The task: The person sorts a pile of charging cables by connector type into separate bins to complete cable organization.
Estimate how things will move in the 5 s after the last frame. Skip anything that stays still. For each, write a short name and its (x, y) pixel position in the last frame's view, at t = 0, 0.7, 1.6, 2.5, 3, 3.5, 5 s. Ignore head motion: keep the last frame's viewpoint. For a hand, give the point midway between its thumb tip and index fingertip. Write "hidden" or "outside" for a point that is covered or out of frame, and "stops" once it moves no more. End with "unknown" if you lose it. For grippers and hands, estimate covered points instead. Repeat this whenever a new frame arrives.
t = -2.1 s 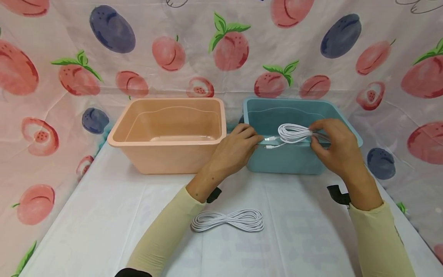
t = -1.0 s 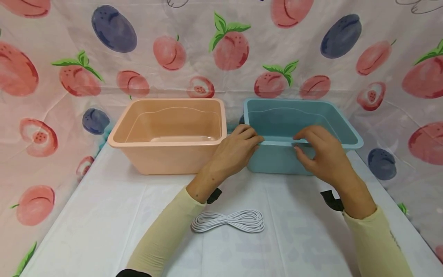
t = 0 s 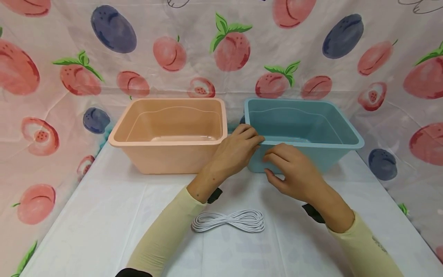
coiled white charging cable: (228, 221) (228, 221) (228, 221) (228, 220) (228, 220) (228, 220) (247, 198)
right hand: (265, 167) (250, 180) (234, 203) (232, 221) (232, 221) (233, 220) (252, 197)

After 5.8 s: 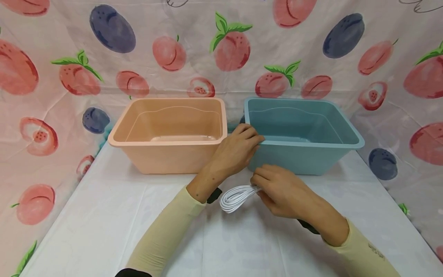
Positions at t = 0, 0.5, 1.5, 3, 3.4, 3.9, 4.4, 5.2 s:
coiled white charging cable: (253, 190) (259, 183) (274, 165) (298, 135) (299, 134) (294, 140) (275, 140) hidden
right hand: (257, 188) (261, 181) (278, 165) (304, 134) (305, 133) (305, 135) (305, 135) (295, 141)

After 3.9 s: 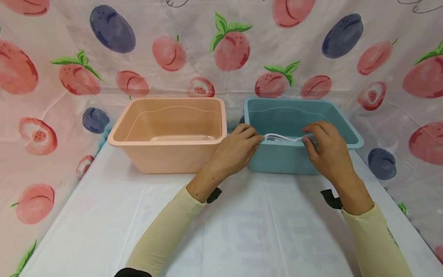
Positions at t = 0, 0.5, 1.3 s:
coiled white charging cable: (293, 139) (274, 139) hidden
right hand: (304, 135) (305, 135) (294, 141)

